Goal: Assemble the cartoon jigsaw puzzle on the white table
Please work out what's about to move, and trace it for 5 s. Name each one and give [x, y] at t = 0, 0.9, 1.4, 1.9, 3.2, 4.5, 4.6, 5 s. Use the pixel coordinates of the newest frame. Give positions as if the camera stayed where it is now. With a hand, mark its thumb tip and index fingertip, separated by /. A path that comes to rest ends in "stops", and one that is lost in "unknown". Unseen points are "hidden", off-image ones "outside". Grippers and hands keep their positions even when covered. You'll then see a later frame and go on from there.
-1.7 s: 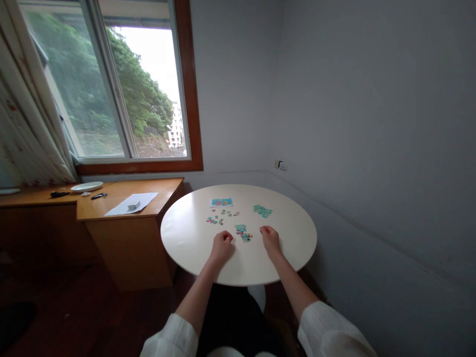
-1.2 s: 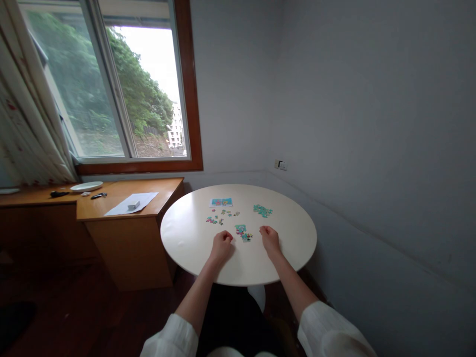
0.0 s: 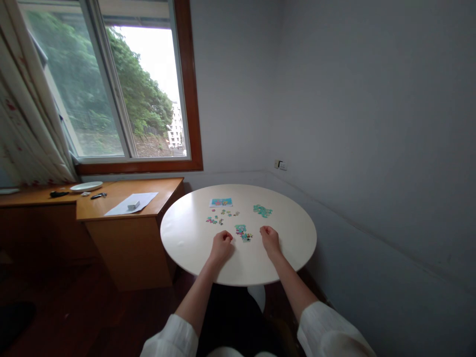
left hand: [227, 240]/[232, 241] [227, 240]/[232, 241] [228, 240]/[233, 241] [227, 240]/[232, 241] [227, 240]/[232, 241] [219, 229]/[219, 228] [221, 231]/[218, 228] [221, 234]/[221, 233]

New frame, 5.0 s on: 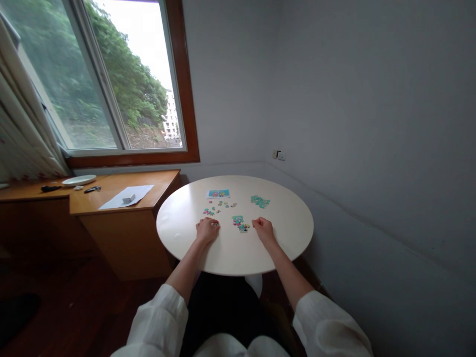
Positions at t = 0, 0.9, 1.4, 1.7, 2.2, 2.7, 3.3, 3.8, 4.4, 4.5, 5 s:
small multicolored jigsaw piece: [207, 219] [207, 218] [207, 219] [208, 219] [207, 220] [207, 220] [206, 219] [208, 220] [217, 222] [225, 222] [240, 226]
left hand: [218, 226]/[218, 224] [208, 216]/[206, 215] [210, 220]/[208, 215] [210, 221]/[208, 214] [206, 222]/[207, 215] [208, 220]/[208, 215] [207, 220]/[207, 216] [207, 219]/[208, 216] [221, 224]/[220, 220] [227, 223]/[226, 220] [240, 229]/[239, 224]
right hand: [253, 222]/[256, 227] [254, 222]/[259, 225] [253, 223]/[257, 225] [253, 223]/[256, 225] [253, 222]/[255, 224] [254, 222]/[258, 224] [254, 223]/[259, 226] [250, 221]/[258, 226] [251, 219]/[257, 225] [251, 219]/[254, 224] [242, 226]/[239, 226]

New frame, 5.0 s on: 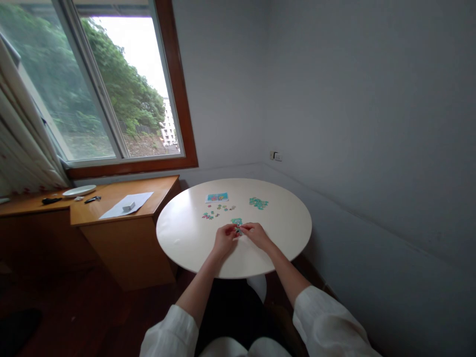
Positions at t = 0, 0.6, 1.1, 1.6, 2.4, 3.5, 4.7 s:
small multicolored jigsaw piece: [238, 228] [250, 222] [255, 220] [256, 220] [247, 227] stops
left hand: [239, 231]/[238, 226] [233, 230]/[233, 226] [225, 229]/[227, 226] [226, 231]/[228, 227] [239, 241]/[245, 236] stops
right hand: [241, 229]/[238, 229] [249, 221]/[250, 222] [254, 219]/[254, 216] [255, 218]/[254, 216] [247, 227]/[246, 228] [247, 228]/[247, 231] [253, 228]/[246, 230]

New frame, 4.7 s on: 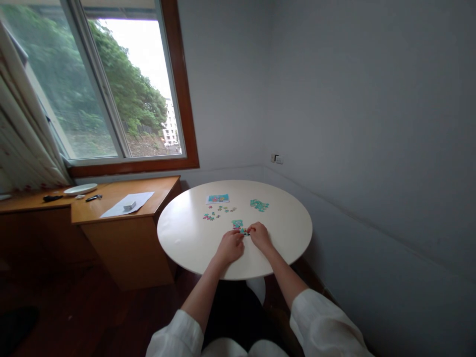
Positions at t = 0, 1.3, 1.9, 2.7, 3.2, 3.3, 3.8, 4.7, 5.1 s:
left hand: [241, 243]/[245, 237] [239, 241]/[244, 237] [228, 236]/[235, 232] [227, 235]/[233, 232] [227, 235]/[233, 232] [227, 235]/[233, 232] [227, 235]/[233, 232] [227, 234]/[232, 231] [222, 227]/[223, 222]
right hand: [254, 230]/[247, 232] [253, 230]/[247, 233] [250, 226]/[251, 228] [253, 227]/[258, 230] [248, 224]/[255, 229] [248, 223]/[255, 229] [247, 223]/[257, 230] [250, 222]/[258, 229] [250, 222]/[254, 227]

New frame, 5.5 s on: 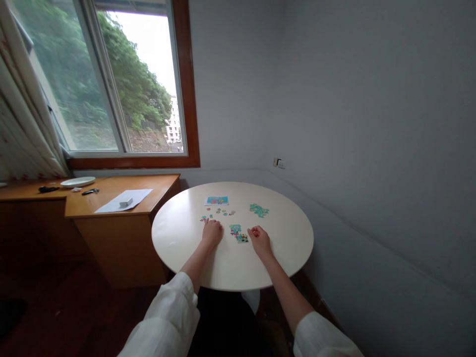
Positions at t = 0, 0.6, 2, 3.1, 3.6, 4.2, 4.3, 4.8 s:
left hand: [220, 226]/[222, 228] [218, 231]/[222, 229] [212, 230]/[209, 227] [212, 228]/[209, 225] stops

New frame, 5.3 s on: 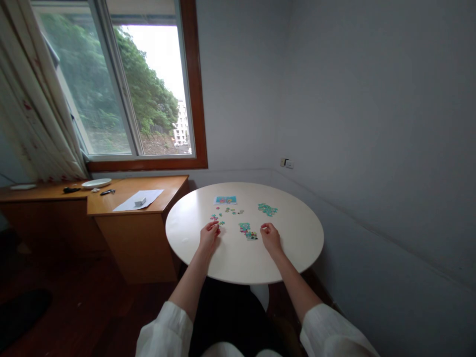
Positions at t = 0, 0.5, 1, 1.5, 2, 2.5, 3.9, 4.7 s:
bunch of loose colorful jigsaw pieces: [227, 212] [227, 212] [227, 212] [225, 212] [221, 214] [221, 216] [226, 231] [229, 233]
left hand: [220, 224]/[218, 222] [220, 225]/[218, 222] [222, 226]/[221, 224] [215, 226]/[219, 225] [215, 216]/[217, 211] [222, 215]/[223, 213] [225, 235]/[228, 233] [222, 231]/[224, 229]
right hand: [261, 230]/[262, 229] [260, 232]/[257, 230] [251, 219]/[246, 218] [233, 215]/[239, 208] [220, 215]/[225, 209] [222, 219]/[222, 212] [231, 231]/[230, 231] [236, 225]/[237, 229]

